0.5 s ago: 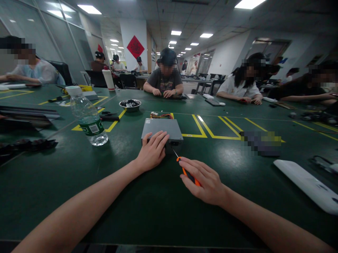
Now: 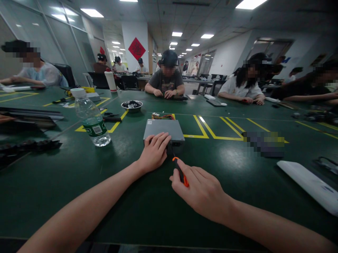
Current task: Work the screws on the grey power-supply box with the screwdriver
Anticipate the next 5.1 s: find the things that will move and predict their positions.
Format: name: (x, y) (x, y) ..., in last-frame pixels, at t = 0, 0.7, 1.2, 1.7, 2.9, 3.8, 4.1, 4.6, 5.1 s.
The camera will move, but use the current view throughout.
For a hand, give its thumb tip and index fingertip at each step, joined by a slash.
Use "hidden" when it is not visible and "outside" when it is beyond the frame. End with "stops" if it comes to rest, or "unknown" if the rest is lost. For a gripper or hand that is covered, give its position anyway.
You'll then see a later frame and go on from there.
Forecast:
orange and black screwdriver: (178, 169) (178, 170) (177, 169) (177, 168) (179, 168) (180, 168) (185, 163) (183, 165) (181, 167)
right hand: (178, 178)/(175, 175) (184, 183)/(173, 174) (183, 183)/(173, 175) (178, 184)/(170, 178) (183, 179)/(174, 173) (182, 181)/(174, 175) (186, 172)/(179, 166) (184, 177)/(177, 169) (186, 181)/(176, 173)

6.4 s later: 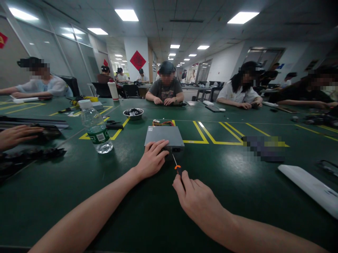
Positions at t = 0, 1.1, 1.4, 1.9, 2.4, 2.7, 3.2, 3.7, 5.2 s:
orange and black screwdriver: (180, 174) (172, 185) (172, 185) (172, 186) (190, 187) (190, 186) (190, 184) (188, 185) (189, 181)
left hand: (163, 157)/(168, 154) (160, 158)/(165, 146) (163, 157)/(166, 148) (163, 154)/(165, 148) (163, 157)/(166, 148) (161, 158)/(166, 146) (162, 159)/(166, 146) (164, 164)/(174, 157) (165, 168)/(174, 156)
right hand: (182, 183)/(177, 177) (169, 188)/(170, 179) (169, 189)/(169, 180) (170, 191)/(169, 181) (191, 193)/(188, 183) (191, 193)/(188, 184) (190, 190)/(187, 180) (188, 193)/(185, 183) (189, 192)/(187, 178)

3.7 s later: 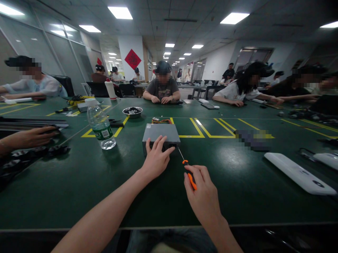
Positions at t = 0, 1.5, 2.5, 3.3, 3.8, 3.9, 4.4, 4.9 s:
left hand: (167, 154)/(175, 149) (167, 158)/(175, 148) (167, 159)/(175, 148) (170, 160)/(178, 150) stops
right hand: (189, 175)/(186, 168) (189, 175)/(187, 164) (185, 168)/(182, 170) (185, 166)/(182, 165) (186, 166)/(184, 165) (185, 166)/(183, 164) (186, 165)/(184, 163) (192, 165)/(187, 166)

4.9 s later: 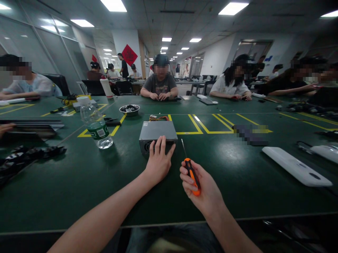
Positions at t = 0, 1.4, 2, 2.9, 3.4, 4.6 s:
orange and black screwdriver: (190, 167) (181, 161) (179, 158) (181, 157) (182, 155) (177, 163)
left hand: (169, 158)/(175, 145) (161, 144)/(163, 135) stops
right hand: (189, 162)/(184, 163) (185, 171)/(183, 176) (182, 167)/(179, 169) (184, 162)/(182, 163) (185, 161)/(183, 162) (176, 177)/(175, 171)

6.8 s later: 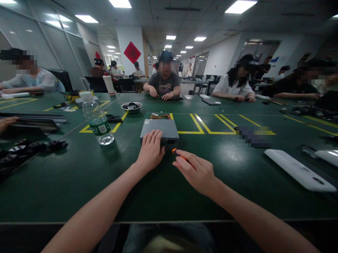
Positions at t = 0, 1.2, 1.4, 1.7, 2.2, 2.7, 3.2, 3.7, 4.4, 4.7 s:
orange and black screwdriver: (178, 156) (179, 157) (181, 154) (180, 155) (180, 156) (181, 156) (181, 155) (180, 156) (191, 155) (191, 154)
left hand: (162, 146)/(163, 133) (162, 146)/(164, 138) (160, 149)/(165, 148) (161, 152)/(170, 148) (161, 155)/(172, 145) (160, 151)/(168, 145) (160, 150)/(167, 145) (161, 149)/(167, 144) (165, 152)/(172, 145) (166, 152)/(174, 144)
right hand: (179, 165)/(176, 161) (180, 166)/(175, 164) (182, 161)/(181, 157) (183, 165)/(177, 160) (181, 164)/(179, 162) (182, 164)/(178, 163) (182, 165)/(178, 163) (183, 165)/(178, 164) (194, 162)/(191, 161) (193, 162)/(190, 160)

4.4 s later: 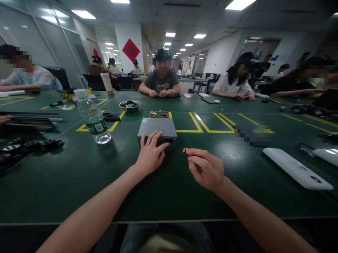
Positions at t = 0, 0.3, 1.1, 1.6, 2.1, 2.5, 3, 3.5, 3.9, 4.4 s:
orange and black screwdriver: (189, 154) (188, 153) (177, 164) (180, 160) (183, 158) (185, 155) (182, 159) (177, 160) (182, 155) (181, 158)
left hand: (162, 151)/(169, 145) (164, 151)/(172, 143) (163, 152)/(171, 143) (163, 152)/(171, 143) (164, 151)/(171, 141) (163, 151)/(171, 141) (163, 150)/(169, 139) (158, 145)/(164, 136) (161, 146)/(162, 133) (161, 146)/(162, 134)
right hand: (191, 161)/(188, 161) (190, 161)/(187, 160) (172, 178)/(164, 174) (179, 170)/(171, 166) (184, 167)/(175, 163) (186, 167)/(176, 157) (182, 171)/(176, 165) (177, 178)/(171, 171) (181, 173)/(180, 164) (178, 173)/(180, 164)

